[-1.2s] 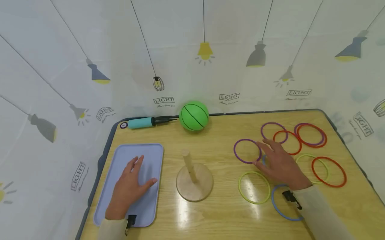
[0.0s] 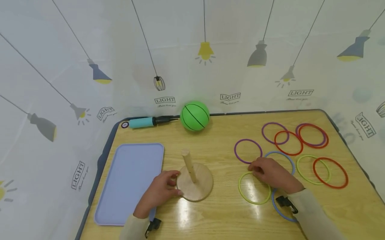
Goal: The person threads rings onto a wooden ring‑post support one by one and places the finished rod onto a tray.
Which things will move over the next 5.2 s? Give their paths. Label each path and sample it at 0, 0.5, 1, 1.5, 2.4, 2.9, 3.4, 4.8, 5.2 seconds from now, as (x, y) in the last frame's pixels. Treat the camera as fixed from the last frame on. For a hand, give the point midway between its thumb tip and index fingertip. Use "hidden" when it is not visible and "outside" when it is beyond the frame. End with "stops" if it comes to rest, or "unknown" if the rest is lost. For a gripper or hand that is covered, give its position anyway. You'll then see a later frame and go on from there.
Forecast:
yellow-green plastic ring: (255, 188) (249, 182) (236, 175) (227, 167) (191, 167) (193, 176) (199, 180) (205, 179) (205, 179)
right hand: (249, 169) (249, 166) (241, 161) (237, 152) (206, 154) (205, 163) (209, 168) (217, 167) (225, 160)

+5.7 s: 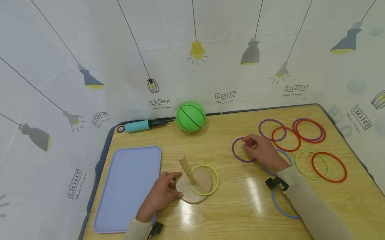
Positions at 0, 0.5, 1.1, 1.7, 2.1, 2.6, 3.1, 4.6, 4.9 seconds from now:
purple plastic ring: (246, 150) (246, 150) (244, 150) (234, 146) (229, 144) (217, 143) (198, 152) (198, 175) (201, 175)
right hand: (240, 143) (249, 139) (250, 140) (242, 138) (238, 135) (230, 133) (210, 141) (207, 162) (209, 163)

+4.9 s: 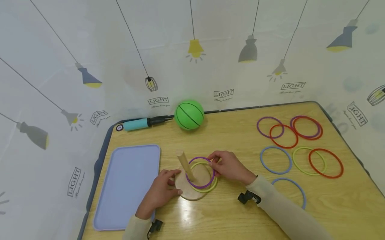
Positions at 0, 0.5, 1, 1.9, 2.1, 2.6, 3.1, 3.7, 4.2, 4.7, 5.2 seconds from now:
blue plastic ring: (287, 196) (287, 196) (287, 196) (287, 196) (287, 196) (287, 196) (287, 196) (281, 192) (266, 180) (248, 166) (229, 158)
right hand: (208, 160) (211, 163) (216, 163) (254, 163) (262, 164) (272, 170) (275, 174) (275, 174) (267, 163) (254, 154) (239, 145)

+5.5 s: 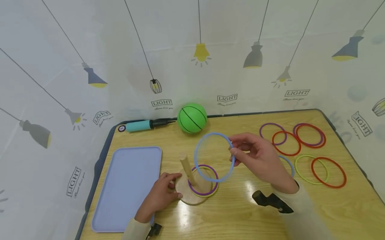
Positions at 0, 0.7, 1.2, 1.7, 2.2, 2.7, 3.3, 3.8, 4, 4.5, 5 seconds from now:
blue plastic ring: (215, 157) (190, 169) (197, 177) (202, 180) stops
right hand: (229, 145) (204, 156) (209, 165) (213, 169) (215, 170) (225, 162) (253, 155) (275, 152) (277, 153) (275, 156) (273, 157)

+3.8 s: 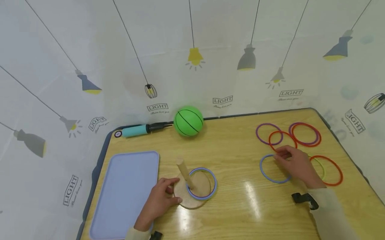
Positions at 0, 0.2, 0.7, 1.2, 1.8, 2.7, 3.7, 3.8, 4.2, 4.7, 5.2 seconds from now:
blue plastic ring: (276, 169) (276, 169) (277, 171) (272, 173) (257, 167) (229, 158) (191, 166) (192, 167) (197, 171) (200, 179) (202, 182)
right hand: (271, 153) (273, 153) (272, 156) (270, 157) (260, 151) (238, 141) (202, 150) (202, 151) (206, 156) (207, 164) (209, 168)

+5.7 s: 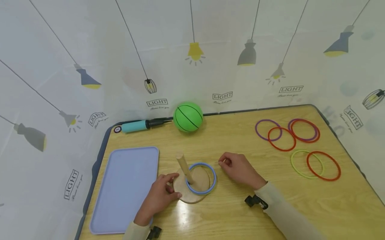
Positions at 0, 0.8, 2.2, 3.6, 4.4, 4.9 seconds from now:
red plastic ring: (324, 166) (324, 166) (322, 168) (272, 149) (228, 150) (196, 156)
right hand: (218, 161) (261, 155) (306, 152) (277, 139) (237, 135) (207, 138)

